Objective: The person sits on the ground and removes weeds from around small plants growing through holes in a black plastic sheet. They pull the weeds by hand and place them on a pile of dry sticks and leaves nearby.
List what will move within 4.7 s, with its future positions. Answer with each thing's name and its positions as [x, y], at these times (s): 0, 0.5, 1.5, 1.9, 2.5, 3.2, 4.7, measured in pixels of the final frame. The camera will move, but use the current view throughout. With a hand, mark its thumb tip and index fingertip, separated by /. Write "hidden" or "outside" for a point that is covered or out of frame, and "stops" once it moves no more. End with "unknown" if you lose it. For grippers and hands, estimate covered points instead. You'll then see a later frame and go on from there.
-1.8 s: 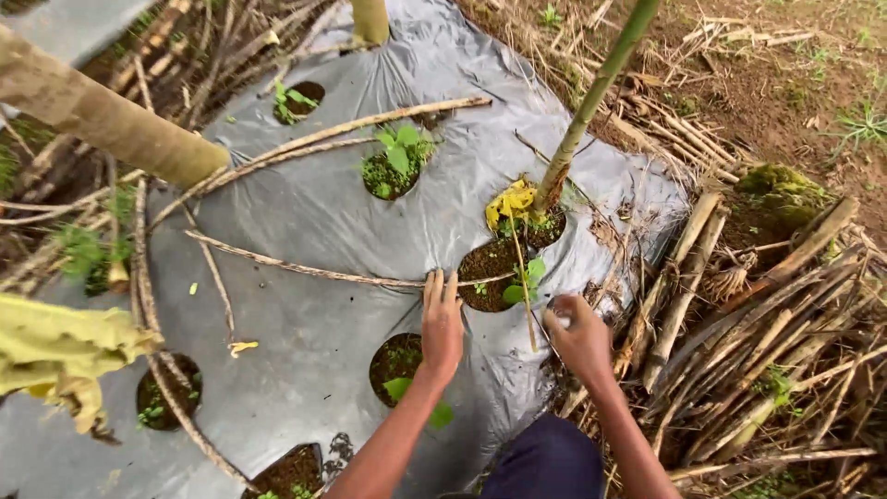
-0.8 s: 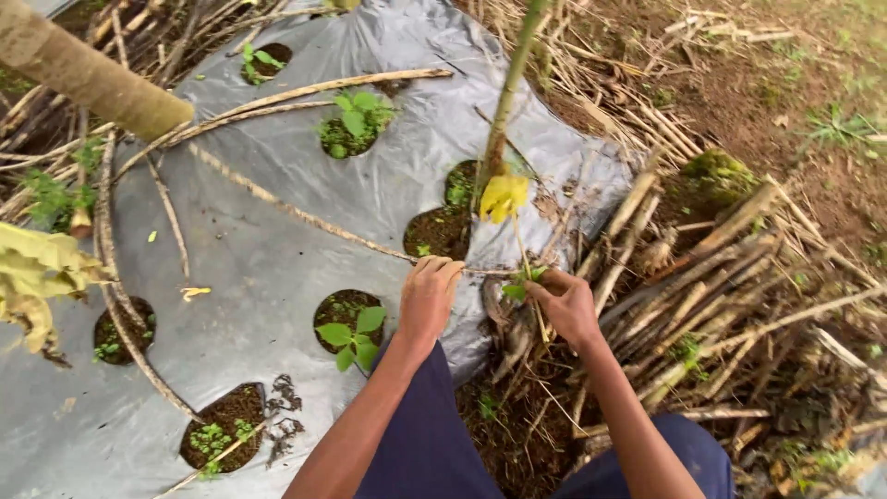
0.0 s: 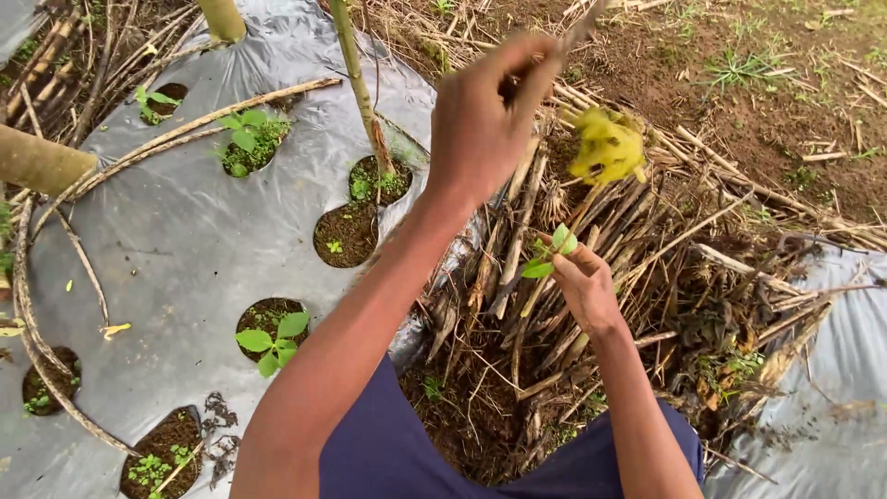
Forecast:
long curved dry stalk: [571, 39] [455, 232] [372, 293] [471, 266] [469, 278] [458, 243] hidden
yellow leaf on a stalk: [606, 147] [547, 184] [452, 257] [506, 171] [556, 205] [581, 217] [581, 217]
broad-leaved green weed: [550, 252] [486, 274] [485, 266] [515, 204] [528, 237] [546, 243] [546, 243]
left hand: [554, 64]/[558, 59] [414, 107]/[410, 100] [449, 285]/[437, 278] [494, 292]/[478, 268] [467, 300]/[477, 302] [468, 261]/[482, 252] [384, 211]/[387, 208]
right hand: [552, 261]/[553, 261] [488, 276]/[473, 260] [490, 270]/[485, 268] [505, 230]/[495, 218] [529, 225]/[511, 225] [458, 303]/[472, 277] [416, 182]/[412, 164]

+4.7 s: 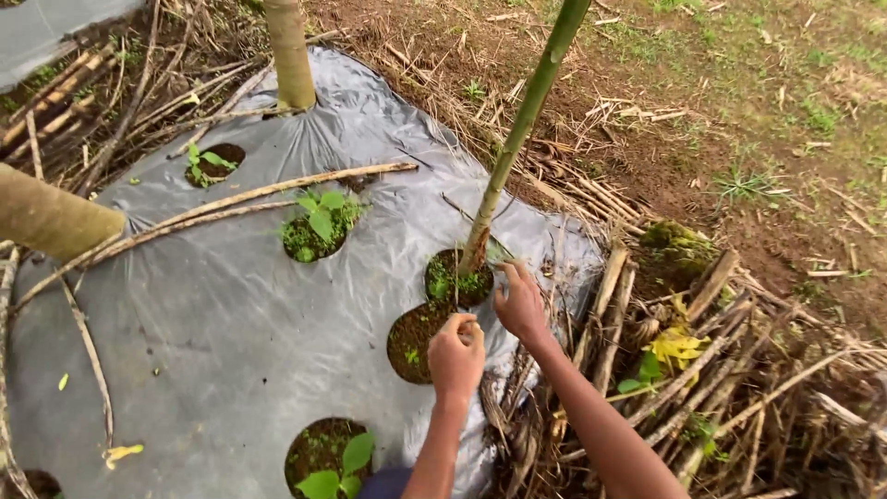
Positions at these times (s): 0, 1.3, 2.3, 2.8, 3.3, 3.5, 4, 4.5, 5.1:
clump of small weeds: [452, 283] [452, 283] [446, 278] [457, 282] [547, 313] [593, 365] [606, 370] [620, 376] [620, 376]
bunch of dead brown leaves and twigs: [502, 409] [502, 409] [502, 409] [502, 409] [502, 409] [502, 409] [513, 397] [523, 386] [556, 411]
left hand: [476, 327]/[475, 321] [440, 314]/[444, 305] [420, 313]/[425, 308] [421, 313]/[426, 307] [488, 321]/[490, 316] [516, 336]/[510, 328] [529, 376]/[515, 353] [521, 391]/[520, 373] [545, 413]/[543, 403]
right hand: [498, 289]/[495, 268] [445, 296]/[474, 284] [452, 290]/[445, 277] [458, 291]/[451, 283] [545, 311]/[546, 305] [576, 371]/[587, 355] [573, 365]/[584, 339] [656, 356]/[652, 339] [576, 395]/[559, 384]

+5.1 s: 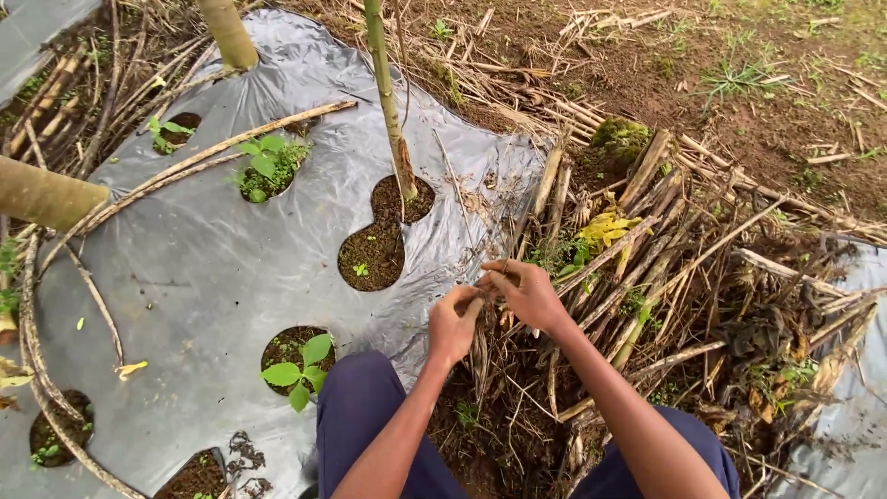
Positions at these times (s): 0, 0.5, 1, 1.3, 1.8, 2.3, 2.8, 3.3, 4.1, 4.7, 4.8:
bunch of dead brown leaves and twigs: [478, 294] [475, 293] [418, 279] [436, 277] [424, 274] [458, 273] [471, 280] [472, 280] [471, 296] [405, 295] [403, 293]
left hand: [478, 302]/[479, 295] [496, 295]/[489, 268] [408, 264]/[406, 247] [420, 265]/[419, 249] [415, 283]/[406, 266] [474, 286]/[476, 284] [486, 332]/[456, 292] [450, 320]/[441, 278] [469, 297]/[456, 292] [402, 290]/[398, 297] [402, 290]/[397, 295]
right hand: [492, 276]/[479, 271] [513, 297]/[507, 292] [559, 285]/[559, 283] [473, 321]/[474, 298] [460, 310]/[456, 312] [482, 296]/[477, 295] [509, 280]/[512, 287] [515, 281]/[523, 285] [480, 300]/[477, 299] [448, 274]/[459, 259] [439, 280]/[450, 268]

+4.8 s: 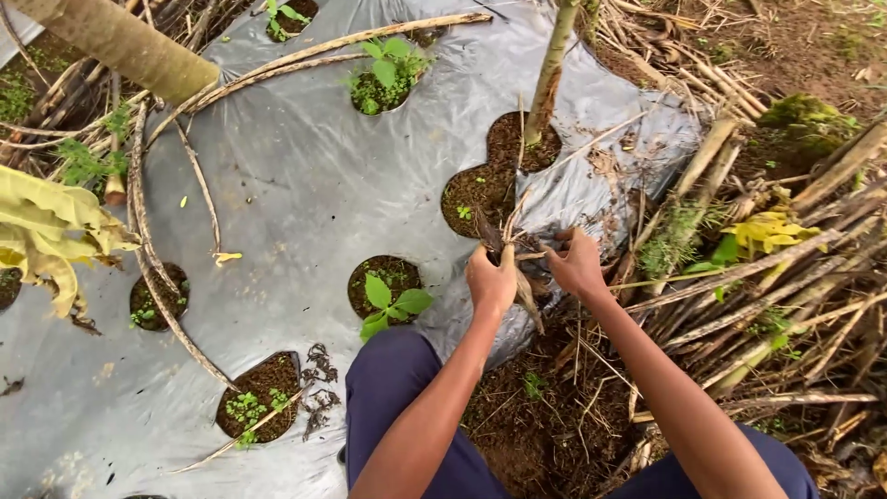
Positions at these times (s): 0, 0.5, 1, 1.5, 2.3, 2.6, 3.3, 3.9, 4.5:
bunch of dead brown leaves and twigs: [507, 252] [508, 248] [532, 264] [525, 262] [495, 270] [491, 270] [489, 266] [486, 266] [495, 263]
long thin brown twig: [589, 143] [589, 143] [589, 143] [589, 143] [589, 143] [589, 143] [564, 134] [543, 134] [544, 151]
left hand: [508, 249]/[498, 253] [505, 243]/[495, 248] [528, 281]/[528, 280] [520, 250]/[517, 246] [482, 252]/[495, 266] [474, 247]/[490, 264] [476, 248]/[491, 262] [470, 245]/[474, 253] [482, 241]/[495, 247]
right hand: [545, 247]/[558, 236] [532, 254]/[540, 258] [554, 263]/[556, 265] [559, 236]/[553, 237] [541, 196]/[546, 180] [501, 170]/[507, 161] [501, 177]/[511, 172] [513, 176]/[513, 166] [542, 193]/[542, 180]

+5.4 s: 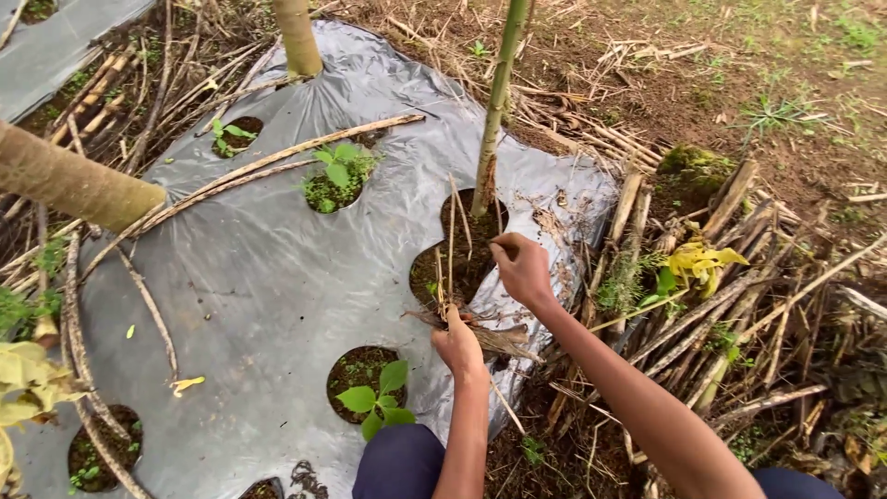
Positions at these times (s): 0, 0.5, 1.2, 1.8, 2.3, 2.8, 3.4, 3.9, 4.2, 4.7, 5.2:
bunch of dead brown leaves and twigs: [474, 330] [517, 322] [557, 356] [570, 348] hidden hidden hidden hidden hidden hidden hidden
long thin brown twig: [499, 215] [541, 230] hidden hidden hidden hidden hidden hidden hidden hidden hidden
left hand: [451, 315]/[463, 323] [501, 307]/[506, 315] [632, 339]/[616, 328] [576, 246]/[573, 216] [558, 252]/[563, 248] [615, 313]/[600, 284] [485, 279]/[488, 273] [499, 262]/[471, 245] [507, 262]/[480, 263] [505, 253]/[478, 255] [471, 253]/[476, 257]
right hand: [491, 250]/[490, 244] [548, 277]/[543, 273] [606, 384]/[606, 384] [621, 342]/[620, 343] [603, 331]/[603, 334] [619, 340]/[615, 334] [594, 341]/[587, 336] [546, 384]/[546, 386] [533, 379]/[536, 379] [534, 378]/[534, 378] [534, 379]/[529, 369]

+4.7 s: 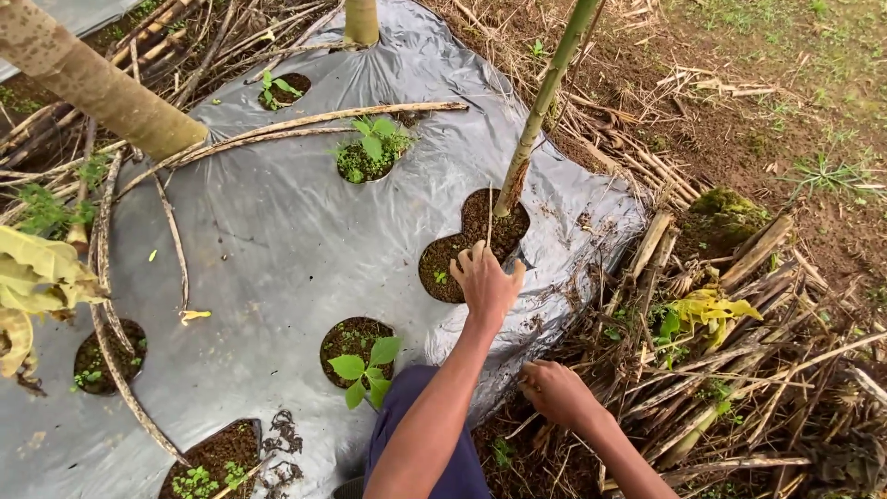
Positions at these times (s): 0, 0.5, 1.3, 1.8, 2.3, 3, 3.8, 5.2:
short thin pale twig: [489, 218] [489, 214] [483, 252] [485, 249] hidden hidden hidden hidden
thin reddish-brown dry leaf stem: [588, 39] [588, 39] [588, 39] [588, 39] [588, 39] [588, 39] [588, 39] [670, 396]
left hand: [517, 259]/[491, 255] [485, 252]/[489, 258] [465, 268]/[465, 269] [463, 279]/[463, 278] [691, 399]/[755, 368] [464, 385]/[462, 368] [484, 347]/[465, 328] [474, 371]/[472, 358]
right hand: [520, 386]/[520, 386] [520, 387]/[517, 377] [525, 389]/[520, 384] [524, 390]/[525, 387] [475, 474]/[468, 459] [477, 460]/[494, 465] outside [690, 330]/[692, 315]

